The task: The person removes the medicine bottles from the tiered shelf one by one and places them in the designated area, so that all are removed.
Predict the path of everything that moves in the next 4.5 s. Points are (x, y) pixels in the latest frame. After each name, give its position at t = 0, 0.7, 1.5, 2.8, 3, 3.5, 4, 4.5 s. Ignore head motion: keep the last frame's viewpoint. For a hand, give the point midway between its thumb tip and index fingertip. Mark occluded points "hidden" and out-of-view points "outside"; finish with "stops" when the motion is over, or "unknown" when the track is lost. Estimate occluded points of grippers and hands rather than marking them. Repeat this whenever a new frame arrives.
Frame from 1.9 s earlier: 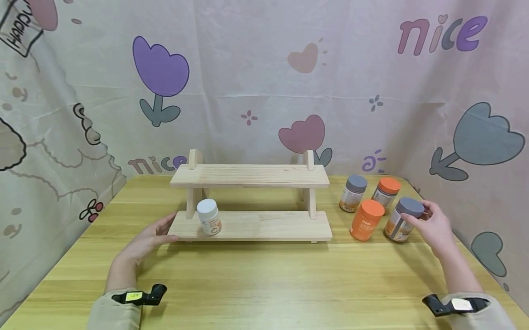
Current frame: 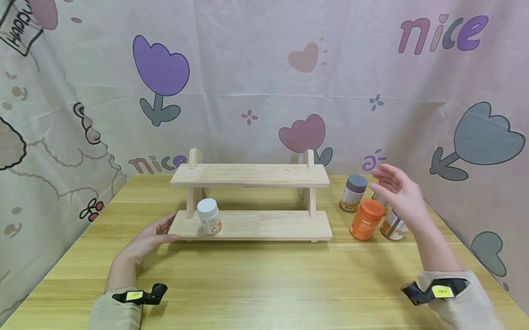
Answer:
small white medicine bottle: (209, 216) (209, 216) (209, 216) (215, 219) (219, 219) (242, 220) (269, 220) (296, 219)
right hand: (373, 176) (294, 182) (220, 203) (204, 214) (210, 216) (234, 216) (261, 215) (290, 215)

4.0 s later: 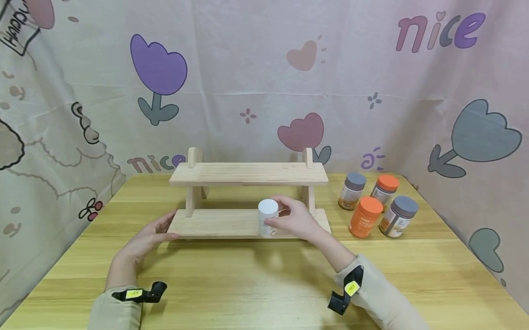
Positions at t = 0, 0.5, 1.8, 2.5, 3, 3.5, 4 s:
small white medicine bottle: (268, 218) (295, 218) (394, 185) (438, 188) (434, 209) (428, 221) hidden
right hand: (260, 213) (289, 213) (396, 179) (440, 184) (439, 206) (436, 217) unknown

